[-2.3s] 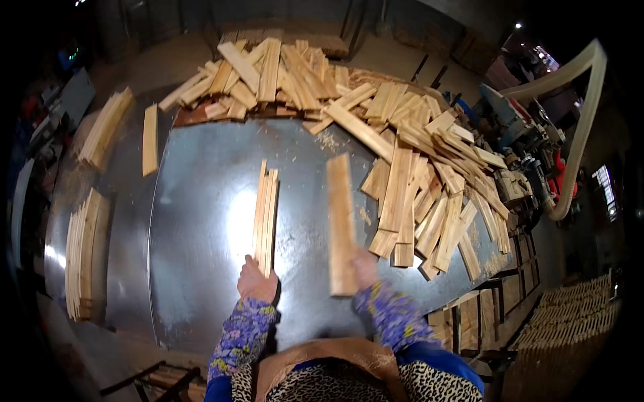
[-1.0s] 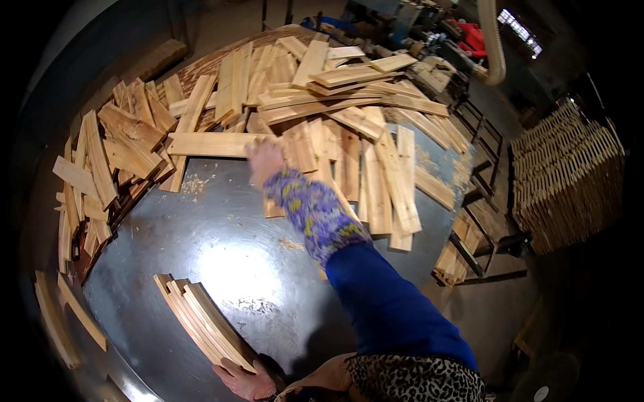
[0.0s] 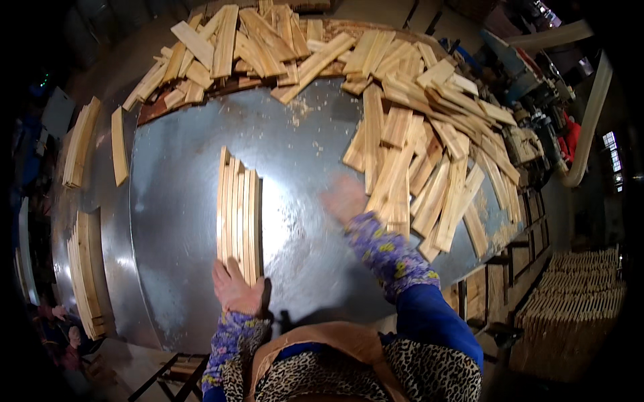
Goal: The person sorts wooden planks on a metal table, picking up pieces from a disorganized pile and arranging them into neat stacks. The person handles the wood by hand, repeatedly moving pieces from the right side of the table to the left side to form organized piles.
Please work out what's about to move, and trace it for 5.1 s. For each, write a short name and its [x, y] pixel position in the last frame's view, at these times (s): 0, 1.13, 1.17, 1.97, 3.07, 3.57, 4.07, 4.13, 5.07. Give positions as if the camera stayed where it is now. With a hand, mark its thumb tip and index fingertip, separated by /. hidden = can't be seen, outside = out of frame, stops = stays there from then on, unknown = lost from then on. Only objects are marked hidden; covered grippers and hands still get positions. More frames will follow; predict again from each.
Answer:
stack of curved wooden planks: [240, 221] [224, 276] [224, 280] [221, 276] [221, 276] [221, 276] [227, 273] [229, 273] [225, 283]
knotted wooden plank: [394, 177] [394, 177] [394, 177] [394, 177] [304, 231] [303, 232] [247, 244] [253, 238] hidden
small bunch of wooden planks: [373, 136] [373, 136] [373, 136] [373, 136] [373, 136] [379, 147] [380, 164] [377, 182] [268, 243]
left hand: [259, 281]/[230, 259] [226, 289]/[230, 281] [227, 292]/[231, 285] [210, 306]/[196, 297] [323, 231]/[331, 242] [310, 247]/[306, 239] [270, 300]/[251, 288] [283, 290]/[263, 278] [291, 312]/[270, 297]
right hand: [321, 199]/[333, 185] [252, 302]/[252, 282] [251, 303]/[252, 283] [294, 263]/[312, 242] [384, 203]/[396, 192] [351, 195]/[373, 173] [388, 201]/[385, 198] [382, 220]/[378, 217] [282, 295]/[282, 267]

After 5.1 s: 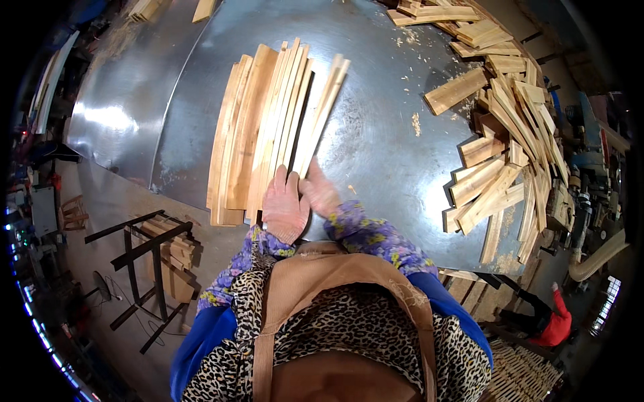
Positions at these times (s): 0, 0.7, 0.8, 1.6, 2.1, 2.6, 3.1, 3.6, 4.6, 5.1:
stack of curved wooden planks: [260, 136] [252, 121] [255, 116] [252, 123] [251, 114] [245, 123] [243, 123] [255, 113] stops
tan wooden plank: [456, 90] [455, 86] [448, 83] [460, 88] [299, 121] hidden hidden hidden hidden hidden
bunch of wide wooden planks: hidden hidden hidden [482, 25] [482, 25] [482, 26] [461, 64] [372, 120] stops
long curved wooden plank: [428, 14] [428, 14] [428, 14] [428, 14] [428, 14] [428, 14] [428, 14] [428, 14] outside [169, 88]
curved wooden plank: hidden hidden hidden hidden hidden hidden [467, 22] [467, 22] [494, 27] [302, 138]
left hand: [306, 199]/[294, 175] [255, 195]/[245, 174] [279, 183]/[271, 162] [285, 196]/[293, 180] [287, 177]/[277, 145] [262, 187]/[258, 163] [260, 182]/[256, 167] [350, 102]/[340, 78] [340, 103]/[307, 72] [214, 125]/[214, 121]
right hand: [304, 180]/[316, 156] [427, 106]/[445, 101] [422, 112]/[440, 110] [442, 96]/[464, 104] [289, 196]/[292, 173] [474, 43]/[470, 49] [440, 115]/[439, 112] [453, 44]/[472, 43] [472, 45]/[489, 39] [280, 158]/[303, 149]

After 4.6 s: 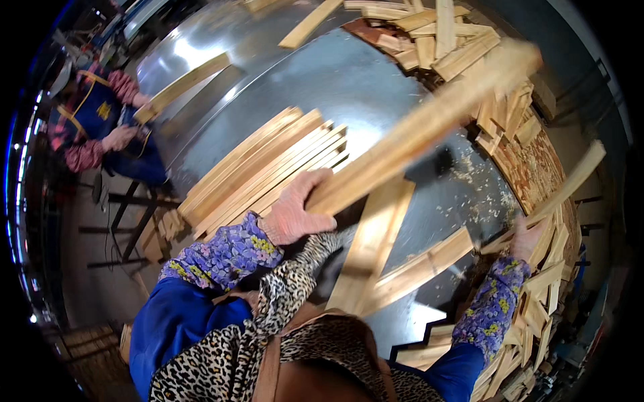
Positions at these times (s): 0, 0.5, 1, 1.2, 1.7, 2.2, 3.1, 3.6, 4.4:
stack of curved wooden planks: [264, 173] [264, 173] [264, 173] [264, 173] [267, 192] [264, 203] [270, 202] [250, 171] [237, 221]
bunch of wide wooden planks: [370, 246] [370, 246] [380, 232] [380, 220] [363, 250] hidden hidden hidden hidden
long curved wooden plank: [423, 129] [203, 118] [198, 112] [204, 125] [223, 131] hidden hidden hidden hidden
curved wooden plank: [555, 199] [308, 218] [314, 220] hidden hidden hidden hidden hidden hidden
left hand: [332, 223]/[327, 173] [222, 172]/[231, 164] [272, 107]/[280, 115] [261, 94]/[271, 97] [272, 143]/[276, 139] [255, 158]/[259, 153] [259, 172]/[269, 157] [225, 130]/[244, 88] [200, 218]/[208, 204]
right hand: [522, 212]/[543, 211] [273, 225]/[301, 229] [349, 274]/[379, 265] [352, 266]/[376, 257] [298, 248]/[325, 245] [288, 248]/[316, 249] [297, 219]/[318, 221] [286, 193]/[338, 178] [272, 268]/[292, 262]

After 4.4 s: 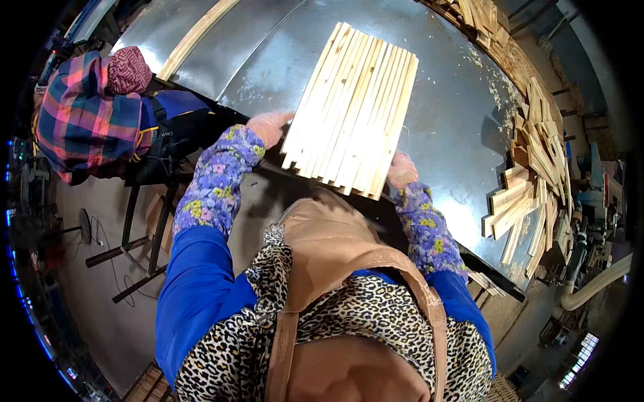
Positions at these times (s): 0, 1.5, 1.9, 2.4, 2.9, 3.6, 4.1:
stack of curved wooden planks: [350, 111] [358, 43] hidden hidden hidden hidden hidden
knotted wooden plank: hidden hidden [539, 107] [548, 115] [509, 131] [430, 109] [455, 81]
bunch of wooden planks: hidden hidden [548, 148] [550, 158] [515, 137] [460, 101] [471, 110]
left hand: [290, 130]/[292, 115] [418, 109]/[407, 94] [502, 98]/[497, 98] [534, 135]/[528, 127] [488, 187]/[480, 181] [399, 167]/[390, 160] [401, 115]/[418, 135]
right hand: [378, 157]/[386, 151] [489, 163]/[491, 161] [555, 176]/[552, 194] [553, 176]/[550, 191] [510, 157]/[517, 150] [425, 128]/[450, 120] [420, 126]/[422, 123]

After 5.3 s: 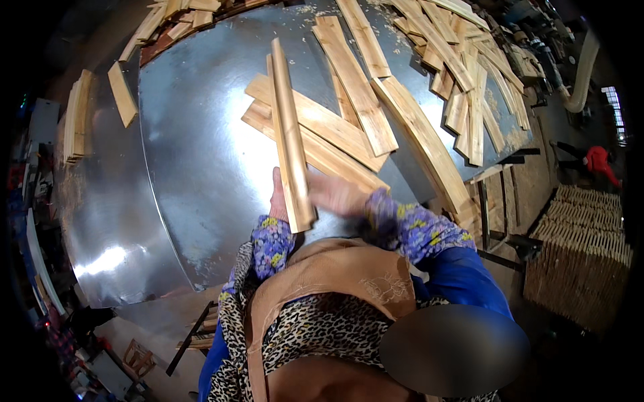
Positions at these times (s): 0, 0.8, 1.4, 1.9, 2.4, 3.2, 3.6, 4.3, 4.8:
stack of curved wooden planks: [289, 136] [294, 146] [220, 202] [229, 182] [234, 164] [234, 144] [251, 168] [228, 155] [224, 159]
pale wooden plank: [322, 123] [322, 123] [322, 123] [322, 123] [322, 123] [278, 110] [145, 80] [130, 85] [130, 85]
knotted wooden plank: [320, 153] [320, 153] [320, 153] [263, 164] hidden hidden hidden hidden hidden
reddish knotted wooden plank: [339, 75] [339, 75] [339, 75] [339, 75] [339, 75] [339, 75] [339, 75] [294, 117] hidden
long wooden plank: [362, 36] [362, 36] [362, 36] [362, 36] [362, 36] [362, 36] [362, 36] [362, 36] [353, 19]
left hand: [275, 166]/[301, 172] [287, 165]/[319, 167] [237, 241]/[229, 239] [258, 238]/[225, 230] [263, 221]/[221, 210] [266, 204]/[227, 192] [267, 204]/[230, 193] [264, 204]/[224, 193] [263, 209]/[226, 195]
right hand: [309, 197]/[300, 166] [376, 186]/[383, 159] [331, 162]/[334, 150] [335, 182]/[339, 151] [295, 190]/[290, 168] [316, 151]/[309, 145] [166, 91]/[166, 92] [286, 164]/[291, 152] [353, 52]/[369, 40]

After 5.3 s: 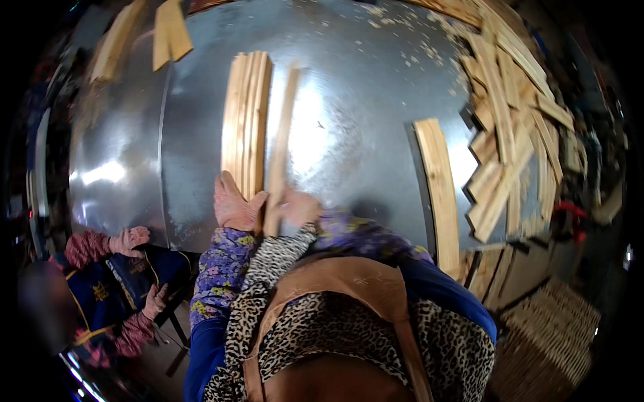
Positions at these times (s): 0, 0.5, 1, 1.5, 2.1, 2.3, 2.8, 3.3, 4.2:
stack of curved wooden planks: [245, 126] [245, 135] [253, 170] [215, 174] [191, 178] [197, 158] stops
long wooden plank: [281, 149] [251, 180] hidden hidden hidden hidden hidden hidden hidden
curved wooden plank: [440, 196] [435, 179] [249, 192] [216, 185] [182, 173] [169, 203] [212, 112] [216, 5] [216, 5]
left hand: [259, 196]/[223, 172] [250, 195]/[213, 163] [200, 229]/[218, 210] [193, 200]/[216, 202] [181, 194]/[203, 196] [202, 224]/[228, 223] [232, 177]/[211, 160] [325, 50]/[291, 38] [445, 153]/[443, 156]
right hand: [283, 202]/[289, 186] [432, 208]/[456, 188] [266, 139]/[256, 140] [228, 169]/[225, 172] [230, 166]/[242, 166] [224, 200]/[230, 198] [330, 199]/[327, 206] [432, 185]/[432, 173] [473, 142]/[469, 133]

